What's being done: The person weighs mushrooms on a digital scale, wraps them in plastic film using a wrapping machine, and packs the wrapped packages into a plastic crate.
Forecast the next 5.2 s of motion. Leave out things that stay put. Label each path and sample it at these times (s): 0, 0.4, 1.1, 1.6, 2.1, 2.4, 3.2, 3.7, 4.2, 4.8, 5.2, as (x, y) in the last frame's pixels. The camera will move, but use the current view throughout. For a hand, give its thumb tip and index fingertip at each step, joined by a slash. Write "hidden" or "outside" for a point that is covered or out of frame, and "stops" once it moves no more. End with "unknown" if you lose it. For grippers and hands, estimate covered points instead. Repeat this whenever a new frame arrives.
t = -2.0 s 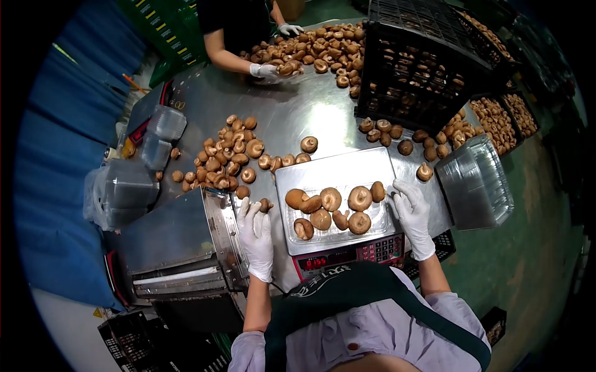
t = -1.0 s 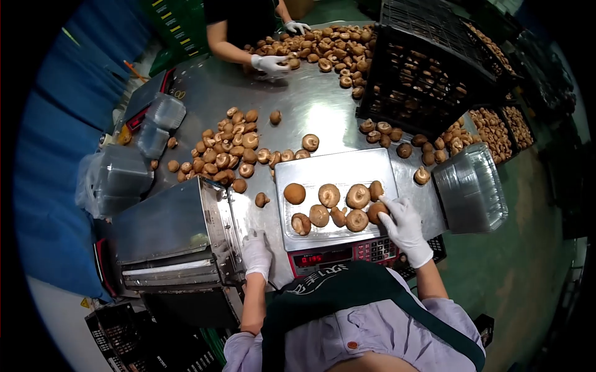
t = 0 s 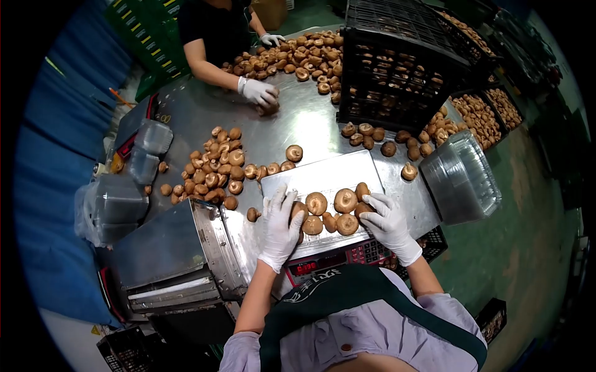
clear plastic tray of mushrooms: (326, 215) (326, 215) (326, 215) (326, 215) (312, 213) (258, 219) (144, 262) (135, 269) (135, 269) (136, 269) (135, 274)
round brown mushroom: (364, 212) (366, 214) (366, 214) (366, 214) (352, 210) (307, 219) (162, 262) (153, 269) (153, 269) (156, 271) (152, 274)
round brown mushroom: (299, 211) (297, 213) (297, 213) (297, 213) (281, 211) (225, 221) (128, 263) (123, 267) (123, 267) (125, 271) (124, 275)
sheet of clear plastic film: hidden hidden hidden hidden hidden hidden (177, 292) (171, 283) (109, 315) (161, 249) (160, 252)
left hand: (301, 214)/(293, 193) (255, 210)/(251, 199) (244, 221)/(240, 210) (270, 224)/(260, 211) (263, 226)/(254, 214) (213, 234)/(205, 220) (131, 268)/(128, 256) (142, 300)/(143, 294) (74, 314)/(76, 314) (128, 252)/(131, 244) (126, 261)/(133, 258)
right hand: (365, 221)/(365, 212) (418, 188)/(414, 192) (410, 205)/(415, 202) (380, 202)/(383, 198) (362, 198)/(364, 201) (316, 203)/(323, 205) (177, 249)/(188, 248) (196, 290)/(191, 281) (145, 346)/(152, 350) (165, 236)/(177, 236) (165, 242)/(177, 235)

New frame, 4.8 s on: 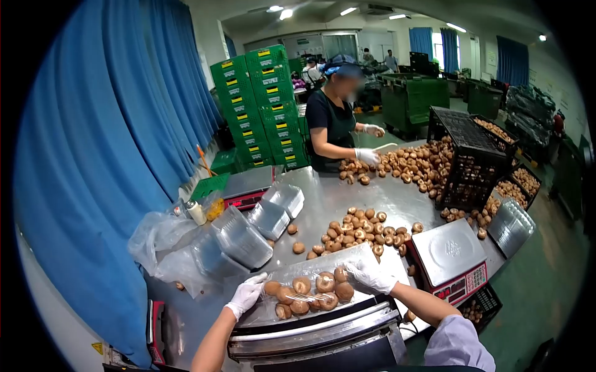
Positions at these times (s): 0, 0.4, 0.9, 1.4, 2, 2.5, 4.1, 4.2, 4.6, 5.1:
clear plastic tray of mushrooms: (309, 293) (312, 295) (322, 343) outside outside (425, 364) hidden hidden hidden hidden
round brown mushroom: (345, 292) (345, 292) (365, 330) (369, 361) hidden hidden hidden hidden hidden hidden
round brown mushroom: (286, 295) (289, 297) (301, 339) outside hidden hidden hidden hidden hidden hidden
sheet of clear plastic film: (309, 290) (310, 291) (317, 331) (330, 364) (351, 369) (409, 361) hidden hidden hidden hidden
left hand: (264, 286)/(267, 280) (257, 295)/(261, 296) (267, 348)/(274, 351) outside outside (386, 367)/(388, 368) unknown
right hand: (343, 268)/(346, 273) (354, 268)/(355, 268) (371, 317)/(371, 317) (373, 347)/(378, 344) (377, 350)/(366, 357) (445, 303)/(433, 321) outside outside (337, 371)/(332, 371) outside/(340, 369)

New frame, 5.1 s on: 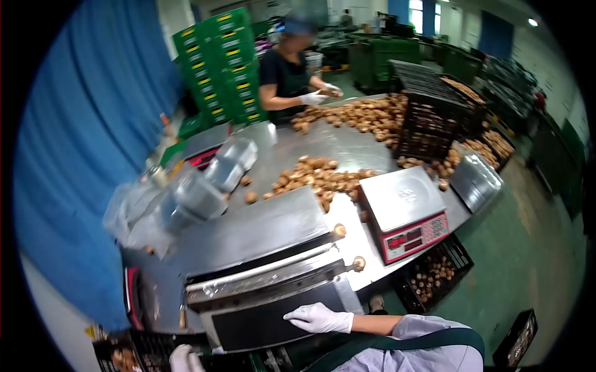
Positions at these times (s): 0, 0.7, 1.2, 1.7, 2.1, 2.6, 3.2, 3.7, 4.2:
clear plastic tray: hidden hidden hidden hidden (473, 184) (473, 184) (401, 206) stops
bunch of brown mushrooms: hidden (356, 178) (356, 178) (356, 178) (356, 178) (356, 178) (356, 178) (348, 184) (330, 181)
brown mushroom with pale stem: (340, 231) (340, 231) (340, 231) (340, 231) (340, 231) (340, 231) (334, 224) (339, 198) hidden
left hand: (193, 356)/(187, 348) (546, 125)/(544, 121) (505, 100)/(503, 96) (504, 152)/(505, 141) (364, 252)/(358, 249) (359, 262)/(356, 261) (346, 221)/(323, 223) (337, 206)/(321, 206) (333, 189)/(315, 194)
right hand: (293, 323)/(287, 318) (436, 222)/(430, 223) (463, 184)/(460, 183) (475, 171)/(478, 173) (477, 167)/(478, 169) (478, 168)/(478, 170) (411, 190)/(406, 180) (363, 183)/(354, 171) (344, 181)/(323, 172)

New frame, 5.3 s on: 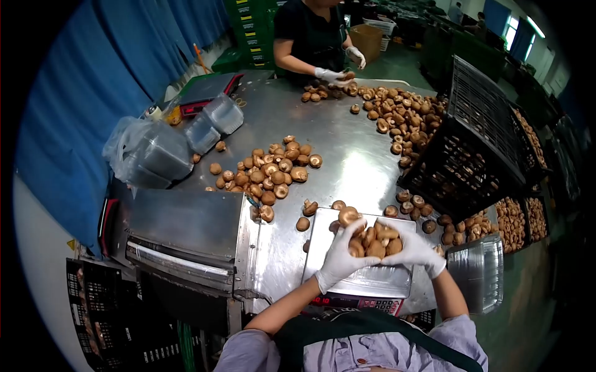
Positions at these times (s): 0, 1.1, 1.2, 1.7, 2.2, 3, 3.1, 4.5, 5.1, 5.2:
bunch of brown mushrooms: (374, 239) (376, 260) (378, 260) (378, 260) (378, 260) (378, 261) (378, 261) (386, 256) (390, 258) (389, 261)
small brown mushroom: (335, 227) (335, 227) (335, 227) (337, 226) (285, 207) stops
left hand: (378, 262)/(363, 221) (351, 271)/(337, 272) (341, 259)/(334, 266) (331, 233)/(339, 211) (285, 215)/(280, 201) (346, 249)/(352, 229) (347, 248)/(353, 230) (378, 284)/(386, 268) (378, 276)/(387, 256) (365, 264)/(370, 247)
right hand: (382, 265)/(379, 220) (405, 277)/(411, 255) (406, 276)/(413, 255) (417, 273)/(423, 259) (419, 273)/(422, 262) (412, 272)/(415, 262) (411, 272)/(414, 262) (392, 290)/(400, 282) (407, 282)/(413, 274) (415, 278)/(420, 270)

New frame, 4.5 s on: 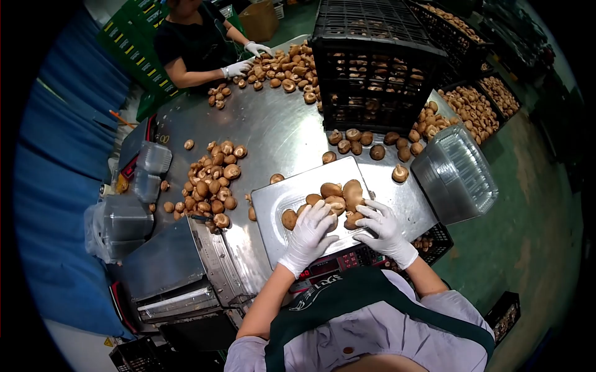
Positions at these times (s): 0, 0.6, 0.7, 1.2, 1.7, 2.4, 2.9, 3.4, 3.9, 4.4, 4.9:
clear plastic tray: (326, 211) (326, 211) (326, 211) (319, 216) (224, 240) (158, 267) stops
bunch of brown mushrooms: (328, 206) (330, 207) (329, 210) (318, 215) (218, 242) (154, 269) (156, 270) (156, 272) (145, 277) (141, 282) (141, 282)
sheet of clear plastic film: hidden hidden hidden hidden hidden (174, 307) (174, 307) (174, 307) (174, 307) (170, 301) (104, 303)
left hand: (337, 237)/(334, 218) (329, 229)/(324, 206) (306, 225)/(301, 206) (280, 232)/(279, 228) (192, 258)/(194, 255) (142, 278)/(141, 271) (165, 281)/(157, 256) (165, 283)/(157, 257) (148, 287)/(140, 265) (153, 309)/(153, 306) (81, 296)/(84, 294)
right hand: (359, 235)/(360, 224) (369, 220)/(370, 209) (375, 213)/(375, 202) (366, 202)/(371, 203) (263, 226)/(274, 227) (168, 261)/(179, 259) (175, 275)/(170, 265) (165, 274)/(163, 259) (166, 279)/(163, 269) (197, 301)/(193, 295) (112, 287)/(112, 283)

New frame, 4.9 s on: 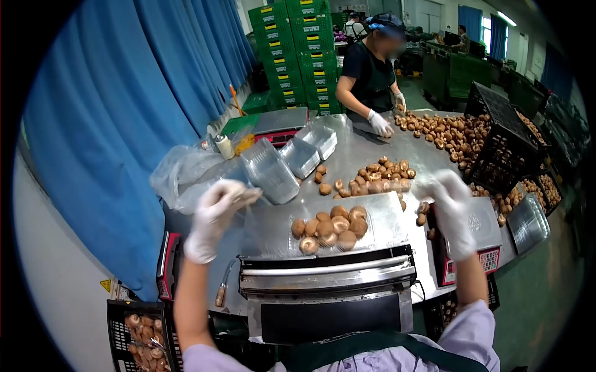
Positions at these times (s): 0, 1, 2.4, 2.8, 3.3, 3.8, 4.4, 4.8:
clear plastic tray: (330, 230) (330, 231) (345, 338) (358, 356) (353, 367) (342, 369) outside (159, 348)
bunch of brown mushrooms: (330, 229) (331, 231) (343, 339) (355, 360) outside outside outside (154, 352)
sheet of clear plastic film: (333, 214) (330, 230) (344, 332) (357, 351) (352, 363) (345, 366) outside (159, 347)
left hand: (236, 190)/(240, 192) (289, 225)/(287, 224) (289, 341)/(286, 344) (333, 354)/(338, 352) (350, 360)/(355, 359) outside/(313, 360) outside (137, 350)/(149, 355)
right hand: (429, 184)/(425, 182) (372, 223)/(376, 220) (397, 323)/(403, 325) (385, 323)/(373, 329) (366, 353)/(345, 370) (314, 371)/outside (312, 327)/(310, 329) (315, 326)/(313, 327)

